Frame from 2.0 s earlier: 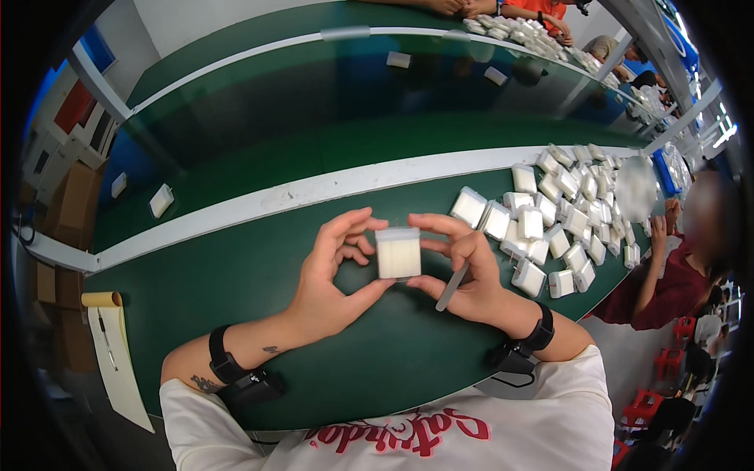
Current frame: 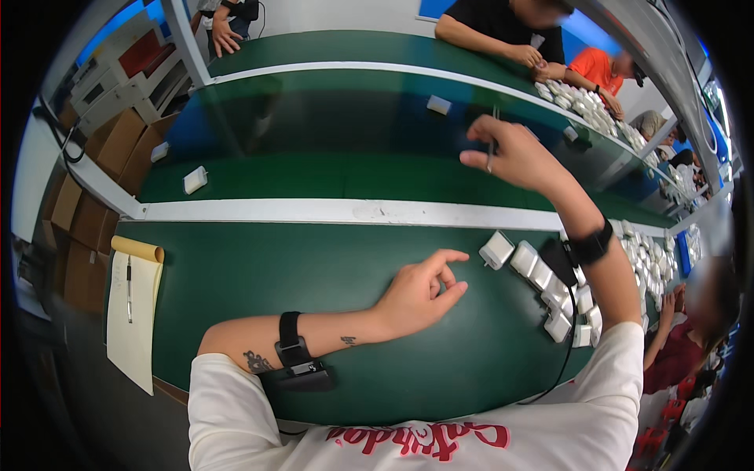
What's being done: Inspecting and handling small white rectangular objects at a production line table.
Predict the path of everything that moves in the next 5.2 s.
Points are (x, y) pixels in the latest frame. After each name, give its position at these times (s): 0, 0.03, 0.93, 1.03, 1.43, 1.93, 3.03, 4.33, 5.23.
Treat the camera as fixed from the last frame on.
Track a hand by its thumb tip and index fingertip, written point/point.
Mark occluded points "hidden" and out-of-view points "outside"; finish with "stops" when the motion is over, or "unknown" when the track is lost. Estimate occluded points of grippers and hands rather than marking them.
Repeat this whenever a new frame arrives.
metal tweezers: (492, 139) (479, 133) (526, 222) hidden hidden hidden hidden (511, 309) (472, 231)
white wrapped charger: (438, 105) (438, 105) (489, 236) (499, 273) (493, 279) hidden (481, 299) (479, 303) (500, 231)
left hand: (460, 290)/(463, 261) (461, 290)/(464, 263) (482, 282)/(450, 206) (485, 305)/(482, 235) (484, 309)/(486, 265) (489, 318)/(489, 272) (484, 317)/(488, 282) (457, 329)/(465, 280) (457, 299)/(462, 262)
right hand: (465, 167)/(475, 141) (455, 146)/(461, 120) (504, 225)/(498, 215) (516, 259)/(509, 252) (499, 286)/(499, 255) (494, 297)/(498, 262) (494, 310)/(504, 281) (469, 329)/(481, 286) (414, 125)/(435, 113)

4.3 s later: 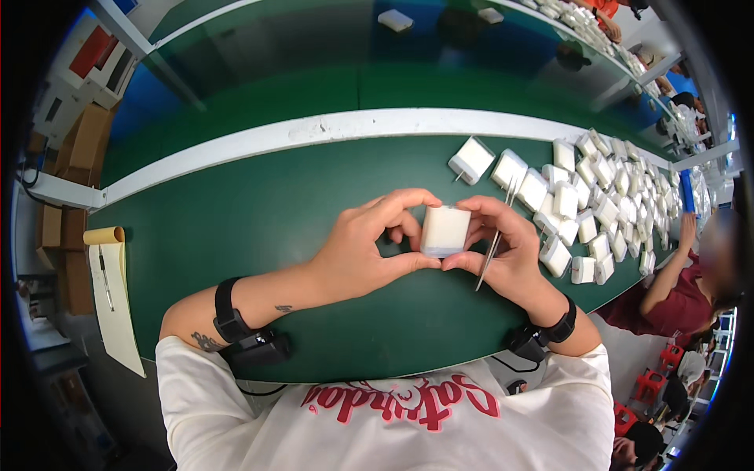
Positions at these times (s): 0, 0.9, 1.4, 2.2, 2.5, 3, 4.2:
metal tweezers: (496, 235) (436, 136) (396, 84) (504, 224) (507, 236) (508, 229) (530, 143)
white wrapped charger: (445, 231) (466, 129) (473, 81) stops
white wrapped charger: (395, 20) (395, 20) (352, 61) (437, 217) (438, 226) (439, 233) (461, 118)
left hand: (430, 262)/(434, 201) (427, 224)/(430, 178) (392, 203)/(341, 135) (418, 245)/(419, 186) (416, 248)/(422, 194) (422, 261)/(422, 176) (425, 224)/(411, 152)
right hand: (445, 261)/(456, 207) (367, 32)/(393, 17) (370, 66)/(382, 67) (439, 254)/(494, 228) (439, 263)/(496, 237) (457, 237)/(498, 218) (463, 143)/(513, 138)

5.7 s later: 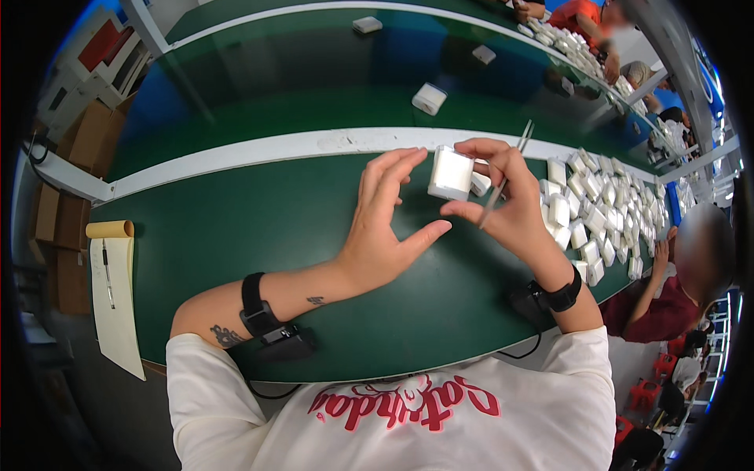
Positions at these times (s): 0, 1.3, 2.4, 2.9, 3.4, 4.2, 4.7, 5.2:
metal tweezers: (505, 175) (483, 229) (466, 229) (502, 230) (508, 230) (519, 227) (510, 226) (503, 218)
white wrapped charger: (451, 173) (374, 107) (240, 117) stops
white wrapped charger: (366, 24) (366, 24) (311, 128) (470, 210) (475, 213) (462, 212) (474, 220) (469, 198)
left hand: (436, 225)/(422, 151) (366, 132)/(329, 80) (310, 144)/(317, 123) (437, 235)/(438, 171) (439, 245)/(447, 185) (438, 238)/(429, 190) (438, 258)/(444, 189) (430, 229)/(427, 174)
right hand: (443, 208)/(491, 178) (452, 222)/(476, 216) (441, 233)/(461, 226) (445, 242)/(485, 225) (452, 252)/(495, 234) (477, 247)/(504, 225) (456, 256)/(499, 225) (454, 234)/(494, 212)

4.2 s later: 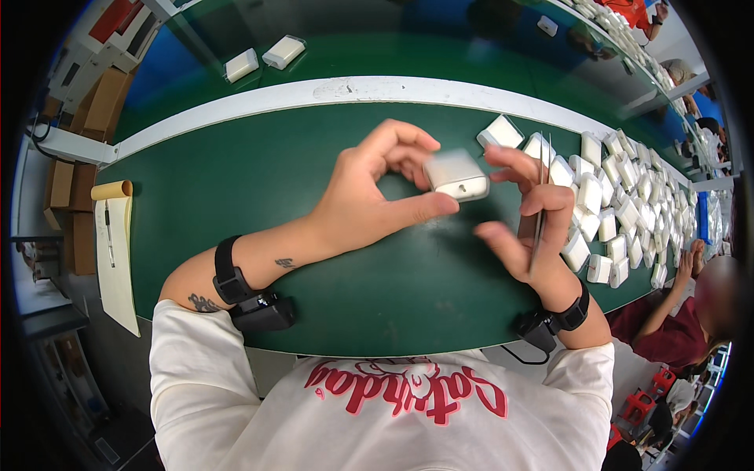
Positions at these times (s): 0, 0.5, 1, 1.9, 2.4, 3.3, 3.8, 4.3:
metal tweezers: (541, 206) (530, 203) (523, 192) (531, 172) (519, 200) (525, 195) (509, 184) (487, 185)
white wrapped charger: (456, 175) (468, 188) (467, 156) (306, 6) stops
white wrapped charger: outside outside outside (477, 33) (490, 180) (466, 177) (406, 95) (199, 63)
left hand: (441, 206)/(435, 148) (440, 230)/(452, 149) (433, 194)/(435, 130) (428, 33)/(438, 25) (445, 199)/(462, 140) (437, 212)/(444, 138) (410, 127)/(391, 73) (457, 28)/(443, 2)
right hand: (486, 223)/(522, 201) (461, 231)/(516, 200) (461, 203)/(512, 183) (470, 180)/(513, 172) (453, 212)/(504, 200) (467, 205)/(509, 191) (455, 195)/(495, 182) (452, 194)/(477, 183)

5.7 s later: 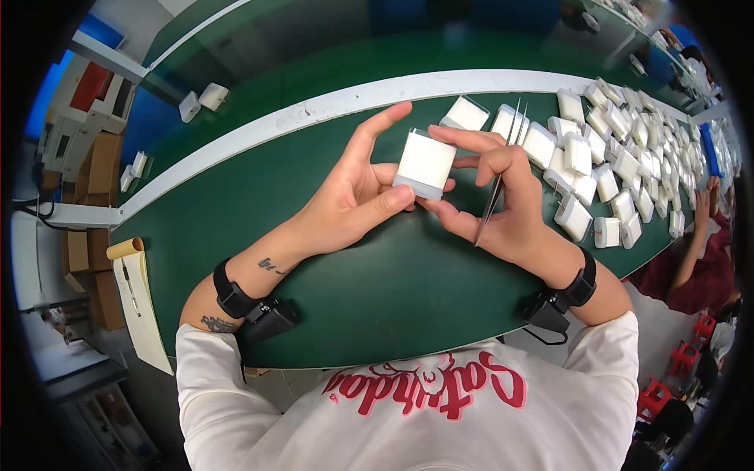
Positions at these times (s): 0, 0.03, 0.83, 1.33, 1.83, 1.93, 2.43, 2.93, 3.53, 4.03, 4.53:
metal tweezers: (500, 177) (499, 177) (506, 187) (491, 178) (486, 181) (485, 180) (463, 186) (451, 182) (480, 188) (462, 198) (460, 203)
white wrapped charger: (424, 165) (424, 166) (417, 175) (407, 171) (357, 61) (197, 67) stops
left hand: (411, 189)/(415, 142) (413, 191)/(418, 135) (404, 182)/(427, 130) (420, 205)/(413, 138) (373, 140)/(321, 85) (379, 147)/(337, 87) (415, 191)/(418, 179) (419, 209)/(422, 190) (420, 213)/(423, 195) (424, 222)/(428, 208) (424, 225)/(426, 215)
right hand: (435, 201)/(480, 178) (435, 202)/(480, 180) (438, 209)/(487, 184) (433, 197)/(471, 174) (440, 189)/(467, 168) (440, 186)/(467, 168) (464, 179)/(448, 155) (451, 190)/(429, 153) (443, 177)/(470, 175) (423, 203)/(453, 195) (421, 210)/(451, 197)

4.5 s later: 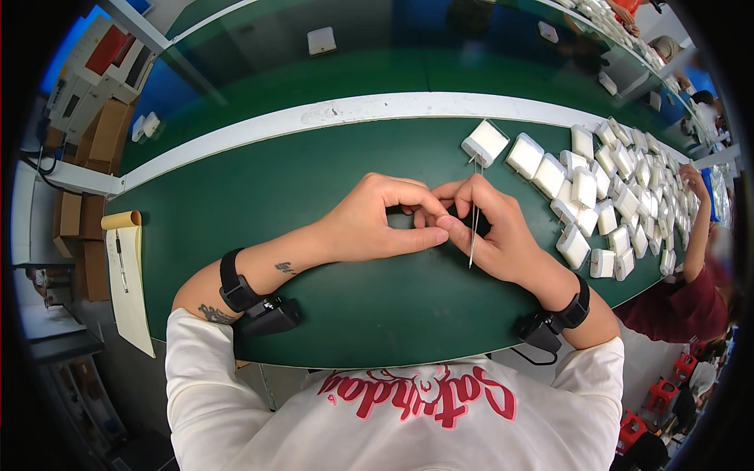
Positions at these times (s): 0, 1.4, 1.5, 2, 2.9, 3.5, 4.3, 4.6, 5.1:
metal tweezers: (475, 220) (466, 215) (465, 216) (502, 177) (476, 197) (484, 184) (513, 192) (523, 202) (528, 205)
white wrapped charger: outside outside outside outside hidden hidden (414, 178) (415, 178) (407, 183)
white wrapped charger: outside outside outside outside (436, 21) (379, 67) (460, 184) (466, 193) (461, 187)
left hand: (437, 238)/(441, 228) (441, 244)/(439, 230) (438, 250)/(440, 229) (467, 6)/(453, 8) (426, 43)/(415, 37) (389, 84)/(380, 62) (446, 228)/(451, 152) (444, 239)/(460, 158) (441, 229)/(457, 154)
right hand: (437, 223)/(466, 213) (436, 233)/(453, 212) (434, 228)/(455, 211) (462, 179)/(488, 176) (451, 191)/(471, 190) (458, 186)/(473, 185) (442, 224)/(496, 191) (447, 247)/(506, 200) (457, 236)/(513, 205)

